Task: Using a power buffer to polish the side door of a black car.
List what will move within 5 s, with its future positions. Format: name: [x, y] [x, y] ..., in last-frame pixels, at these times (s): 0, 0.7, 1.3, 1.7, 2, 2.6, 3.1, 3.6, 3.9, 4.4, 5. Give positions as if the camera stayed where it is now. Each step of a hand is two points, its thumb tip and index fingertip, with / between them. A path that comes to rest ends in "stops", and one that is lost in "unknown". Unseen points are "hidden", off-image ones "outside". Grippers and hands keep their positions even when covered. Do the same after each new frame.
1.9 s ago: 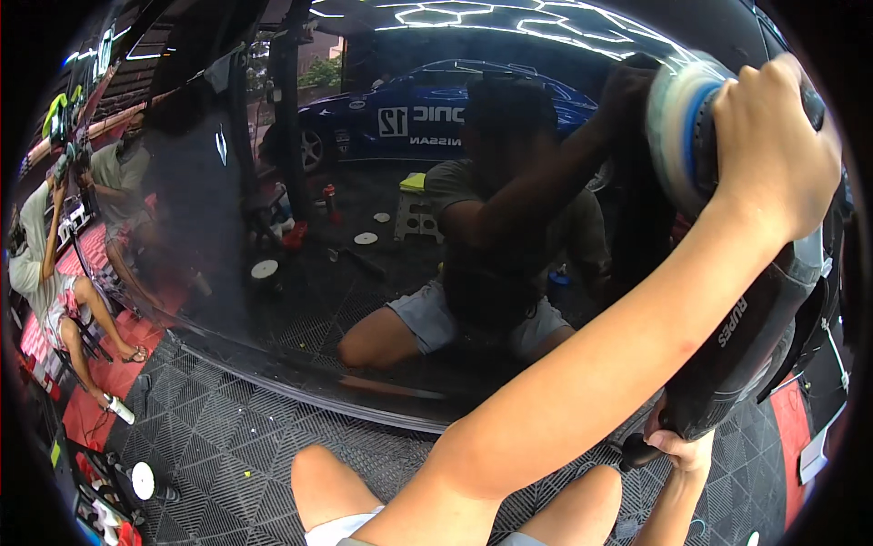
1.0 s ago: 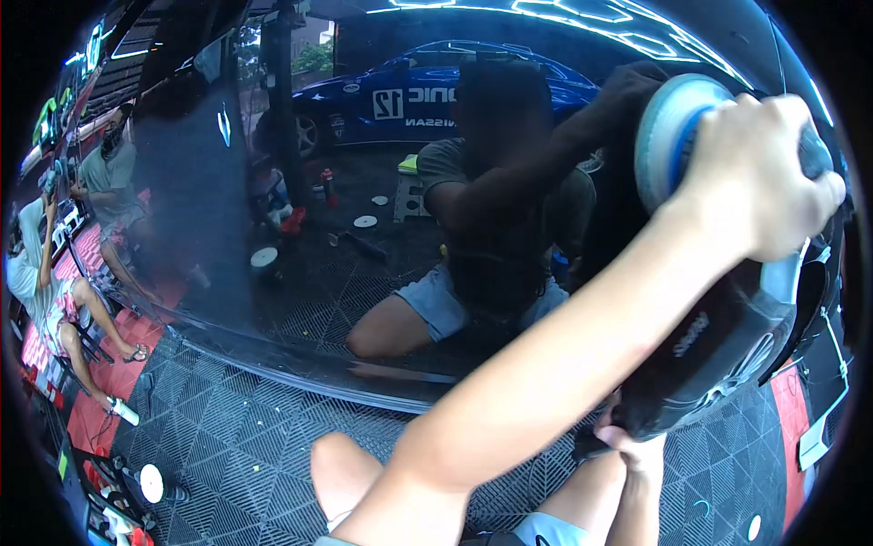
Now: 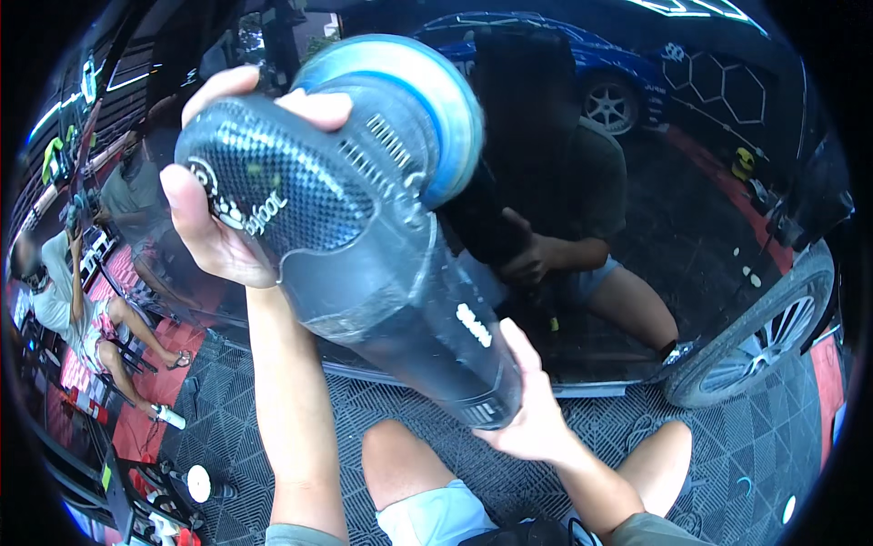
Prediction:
black power buffer with blue and white pad: [368, 239] [758, 262] [645, 252] [383, 285] [391, 315] [692, 308] [663, 330] [379, 341] [348, 347] [493, 359] [552, 367]
left hand: [148, 185]/[248, 62] [839, 224]/[822, 179] [723, 281]/[700, 154] [235, 295]/[285, 196] [269, 344]/[309, 249] [759, 352]/[750, 286] [717, 376]/[714, 315] [281, 362]/[332, 293] [250, 356]/[290, 315] [479, 414]/[490, 335] [597, 419]/[580, 343]
right hand: [472, 418]/[507, 317] [653, 419]/[665, 397] [560, 426]/[576, 399] [440, 416]/[480, 344] [462, 424]/[490, 355] [608, 433]/[630, 392] [588, 445]/[607, 412] [439, 434]/[464, 374] [421, 430]/[435, 376] [515, 446]/[532, 390] [542, 455]/[569, 402]

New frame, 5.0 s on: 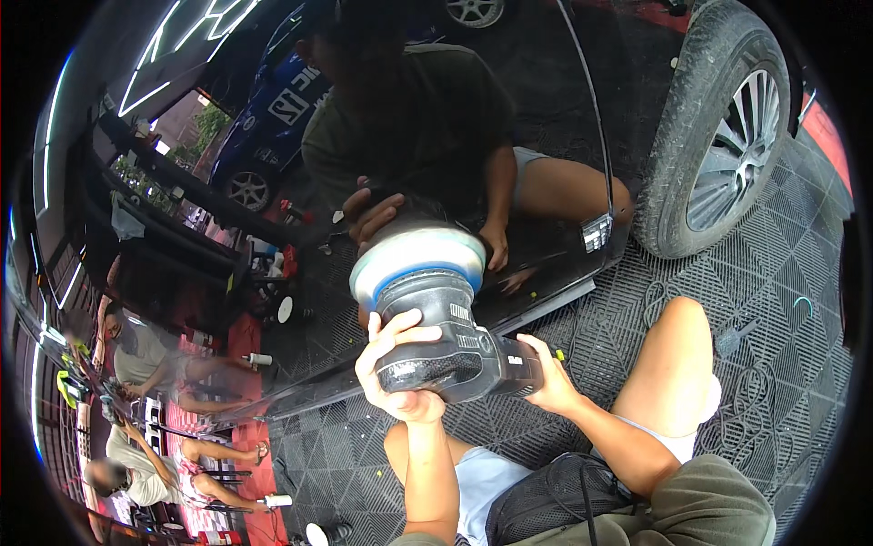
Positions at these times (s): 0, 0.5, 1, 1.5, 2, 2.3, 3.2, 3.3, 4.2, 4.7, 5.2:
black power buffer with blue and white pad: [439, 332] [373, 386] [330, 439] [374, 418] [346, 438] [337, 442] [338, 437] [337, 435] [383, 362] [345, 349] [396, 329]
left hand: [402, 409]/[386, 330] [294, 466]/[289, 398] [256, 509]/[242, 463] [324, 506]/[293, 436] [266, 509]/[246, 452] [259, 496]/[244, 450] [263, 486]/[247, 445] [261, 485]/[247, 442] [317, 468]/[306, 381] [281, 439]/[278, 356] [349, 418]/[344, 320]
right hand: [523, 394]/[519, 333] [499, 417]/[490, 364] [478, 447]/[443, 398] [488, 454]/[479, 385] [492, 455]/[481, 407] [489, 458]/[473, 410] [497, 448]/[474, 405] [495, 448]/[472, 407] [461, 419]/[463, 356] [425, 406]/[421, 354] [463, 391]/[470, 327]

